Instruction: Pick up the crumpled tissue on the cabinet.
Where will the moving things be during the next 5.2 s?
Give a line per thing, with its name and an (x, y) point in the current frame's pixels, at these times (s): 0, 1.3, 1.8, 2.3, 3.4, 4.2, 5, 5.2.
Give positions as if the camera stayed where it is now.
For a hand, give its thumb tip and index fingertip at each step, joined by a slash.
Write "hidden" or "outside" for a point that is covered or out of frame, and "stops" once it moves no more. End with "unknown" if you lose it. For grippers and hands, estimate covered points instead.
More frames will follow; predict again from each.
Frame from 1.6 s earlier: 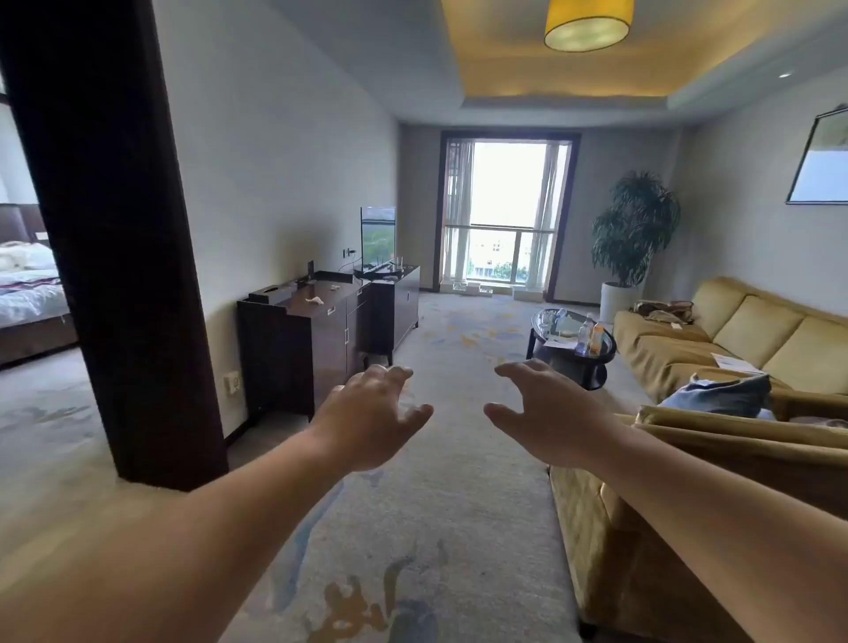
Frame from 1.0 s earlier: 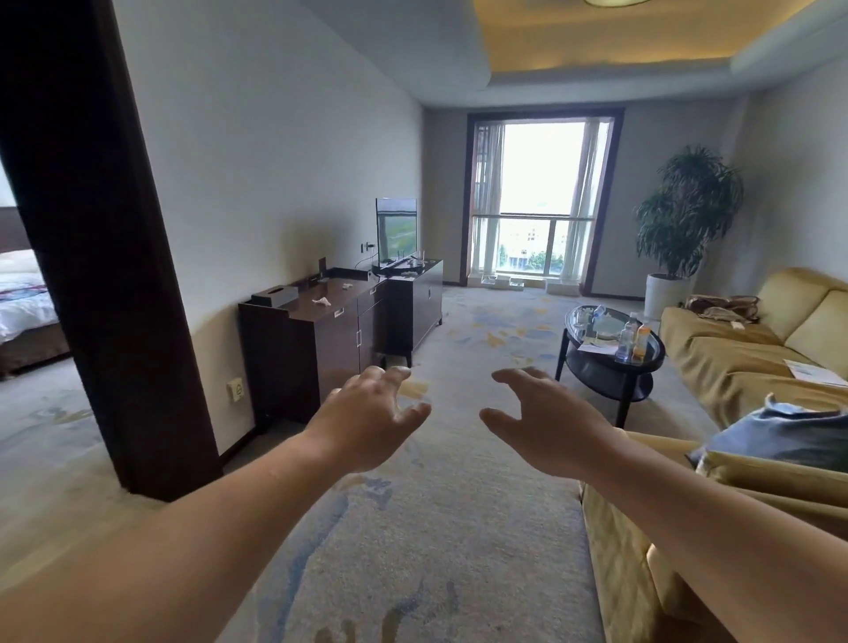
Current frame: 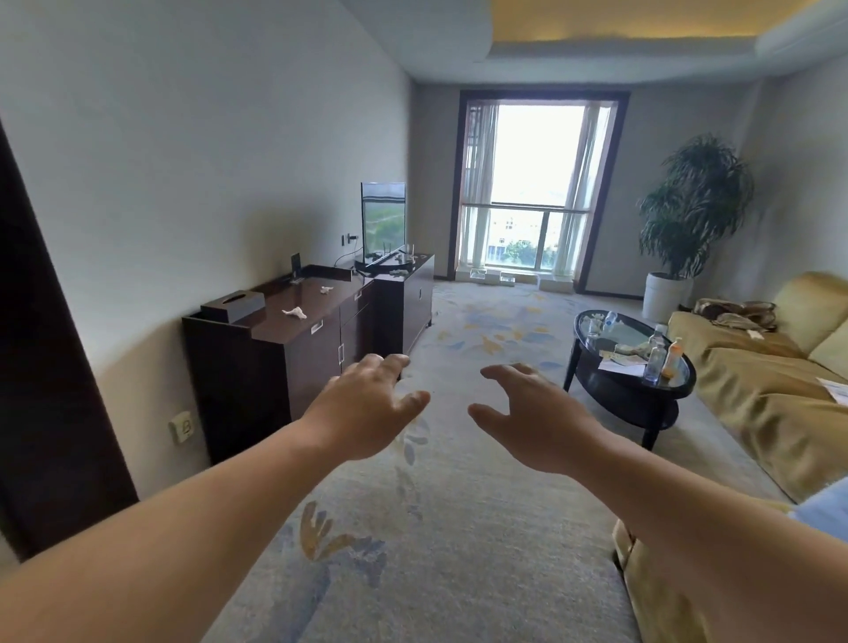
crumpled white tissue: (294, 313) (294, 313) (294, 313) (294, 313) (294, 313) (294, 313) (304, 299) (309, 284)
left hand: (429, 387)/(408, 350) (411, 261)/(404, 251) (415, 254)/(408, 248) (382, 255)/(372, 251) (324, 255)/(311, 255) (305, 289)/(292, 288) (301, 296)/(303, 298) (306, 280)/(307, 283)
right hand: (466, 398)/(479, 355) (428, 267)/(434, 256) (430, 254)/(433, 246) (400, 254)/(401, 248) (340, 250)/(334, 247) (314, 271)/(307, 271) (319, 282)/(313, 283) (322, 276)/(317, 276)

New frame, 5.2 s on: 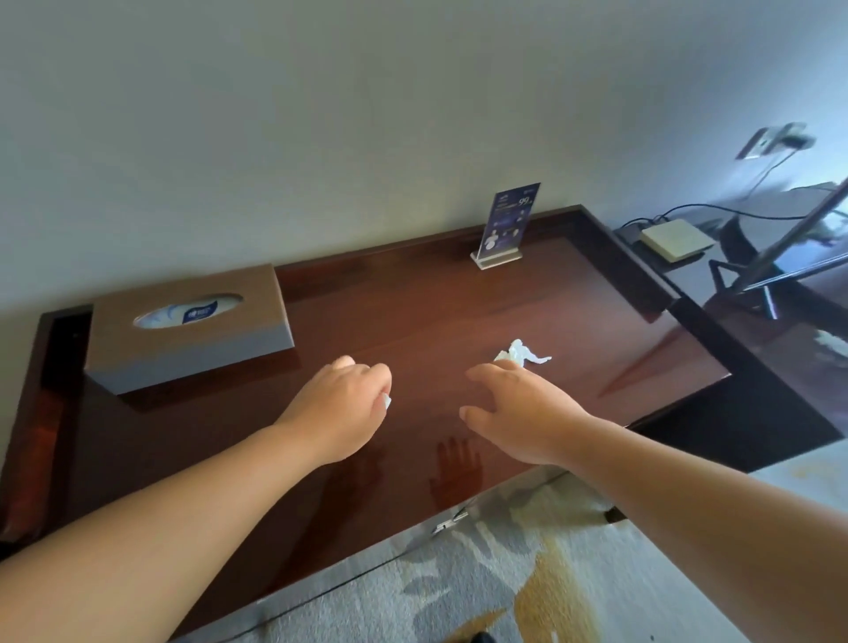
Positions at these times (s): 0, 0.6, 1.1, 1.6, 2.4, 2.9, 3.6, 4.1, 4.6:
crumpled white tissue: (387, 402) hidden hidden hidden hidden outside outside hidden hidden
crumpled white tissue: (519, 354) (519, 354) (505, 375) hidden hidden hidden outside outside outside
left hand: (383, 385)/(377, 399) (474, 347)/(484, 354) (473, 351)/(483, 357) (544, 302)/(550, 311) outside outside outside outside outside
right hand: (458, 401)/(464, 363) (523, 360)/(516, 332) (506, 368)/(505, 365) (594, 336)/(582, 333) outside outside outside outside outside

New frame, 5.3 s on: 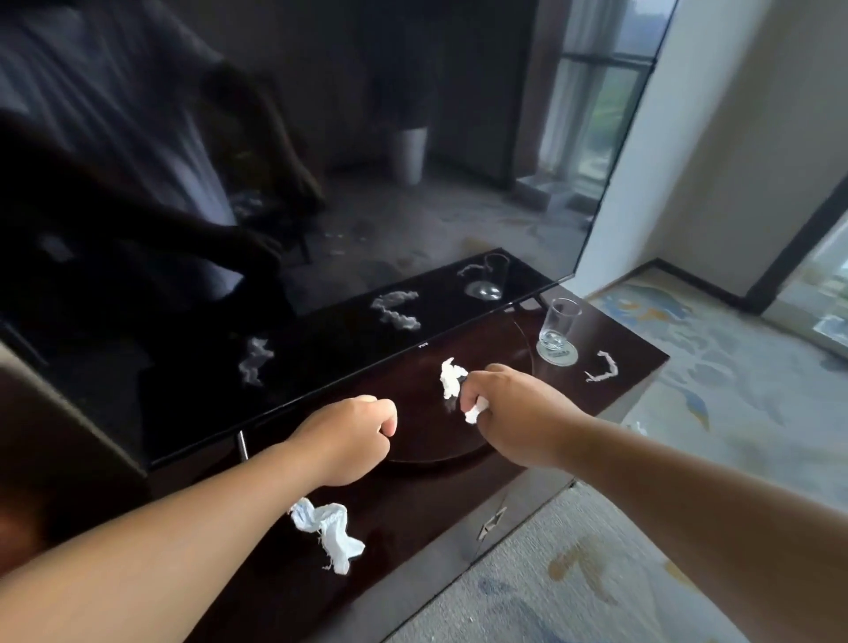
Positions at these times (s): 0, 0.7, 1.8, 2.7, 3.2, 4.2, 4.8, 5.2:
crumpled white tissue: (481, 403) (427, 391) (423, 436) (502, 358) (512, 335) (515, 358) hidden hidden
crumpled white tissue: (329, 530) (329, 530) (353, 497) hidden hidden hidden hidden hidden
crumpled white tissue: (452, 378) (452, 378) (452, 378) (452, 378) (450, 374) (448, 386) (439, 405) (433, 418)
left hand: (371, 430)/(391, 430) (343, 477)/(346, 449) (346, 507)/(342, 497) (433, 371)/(421, 384) (456, 369)/(458, 356) (462, 366)/(460, 373) (450, 385)/(460, 380) (444, 398)/(452, 393)
right hand: (487, 404)/(461, 409) (432, 389)/(414, 403) (425, 436)/(412, 449) (499, 359)/(485, 364) (511, 337)/(500, 341) (513, 361)/(501, 362) (507, 390)/(481, 373) (497, 414)/(470, 396)

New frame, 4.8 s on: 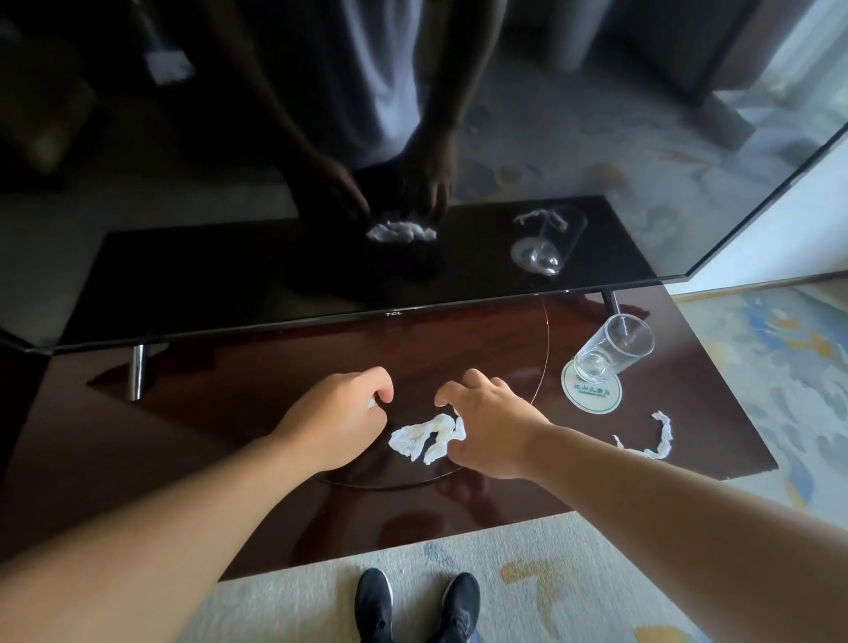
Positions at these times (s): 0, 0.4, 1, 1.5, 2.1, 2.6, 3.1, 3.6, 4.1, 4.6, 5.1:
crumpled white tissue: (381, 400) (363, 415) (365, 411) (439, 380) (575, 397) (575, 411) (575, 422) (575, 432) (601, 421) (717, 386) hidden
crumpled white tissue: (427, 437) (427, 437) (430, 435) (519, 457) (674, 475) (798, 489) (746, 450) hidden hidden hidden hidden
left hand: (367, 400)/(386, 397) (357, 411)/(374, 408) (360, 406)/(377, 405) (443, 375)/(461, 382) (604, 400)/(620, 409) (685, 449)/(699, 454) (644, 419)/(657, 426) (604, 425)/(613, 427) (637, 412)/(646, 416) (775, 382)/(787, 393) outside
right hand: (451, 438)/(433, 392) (430, 458)/(414, 413) (466, 431)/(451, 420) (535, 435)/(503, 439) (696, 452)/(705, 471) (808, 454)/(752, 436) (722, 449)/(702, 422) (640, 444)/(641, 412) (697, 435)/(668, 430) outside/(816, 413) outside

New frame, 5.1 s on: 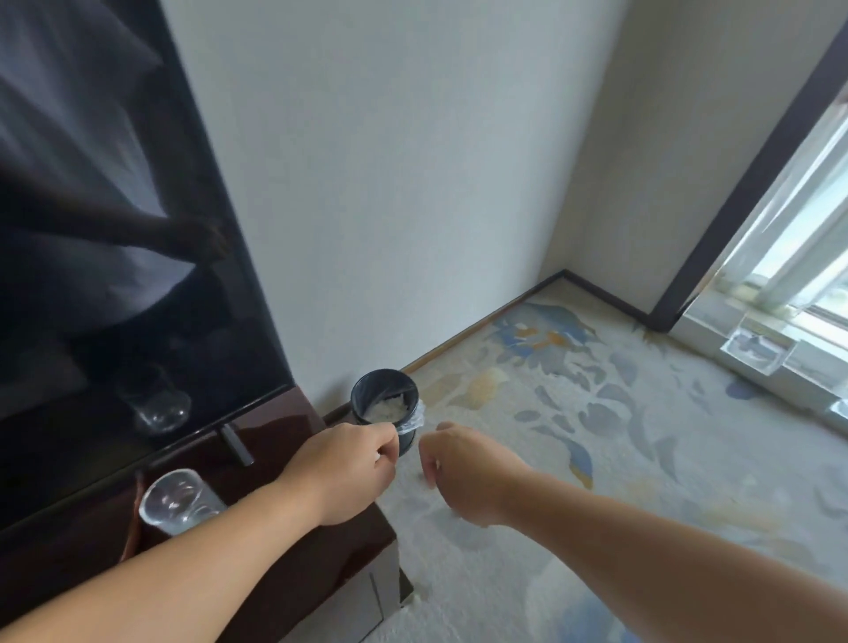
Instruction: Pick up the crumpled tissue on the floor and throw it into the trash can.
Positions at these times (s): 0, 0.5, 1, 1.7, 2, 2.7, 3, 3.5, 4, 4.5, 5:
crumpled white tissue: hidden hidden hidden (436, 316) (415, 346) hidden hidden hidden hidden hidden hidden
crumpled white tissue: hidden hidden hidden (470, 299) (435, 331) hidden hidden hidden hidden hidden hidden
left hand: (386, 449)/(395, 458) (492, 377)/(492, 376) (456, 305)/(464, 303) (430, 322)/(432, 310) (412, 347)/(408, 341) (394, 398)/(382, 390) (415, 400)/(405, 393) (469, 405)/(457, 400) (501, 456)/(489, 450) (479, 498)/(472, 492) (469, 509)/(469, 506)
right hand: (447, 462)/(429, 471) (570, 373)/(532, 366) (533, 295)/(500, 297) (480, 290)/(455, 293) (442, 325)/(427, 326) (409, 392)/(393, 383) (432, 386)/(417, 380) (488, 396)/(473, 391) (520, 443)/(504, 438) (504, 491)/(490, 484) (500, 502)/(486, 494)

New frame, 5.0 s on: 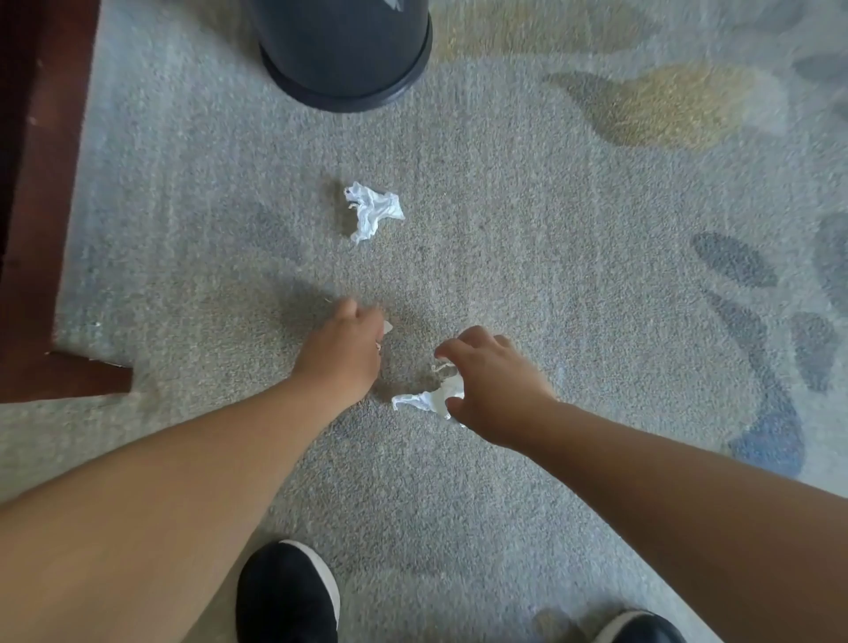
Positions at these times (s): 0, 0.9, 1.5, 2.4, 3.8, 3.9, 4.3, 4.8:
small crumpled white tissue: (384, 329) (387, 325) (373, 298) (375, 252) hidden hidden hidden hidden
crumpled white tissue: (435, 395) (435, 395) (427, 403) (458, 288) outside outside outside outside
crumpled white tissue: (371, 209) (371, 209) (371, 209) (371, 209) outside outside outside outside
left hand: (366, 340)/(373, 334) (373, 323)/(370, 330) (390, 298)/(365, 311) (365, 247)/(375, 232) outside/(281, 11) outside outside outside
right hand: (447, 391)/(433, 344) (455, 387)/(442, 335) (447, 400)/(428, 362) (474, 272)/(461, 295) outside outside outside outside

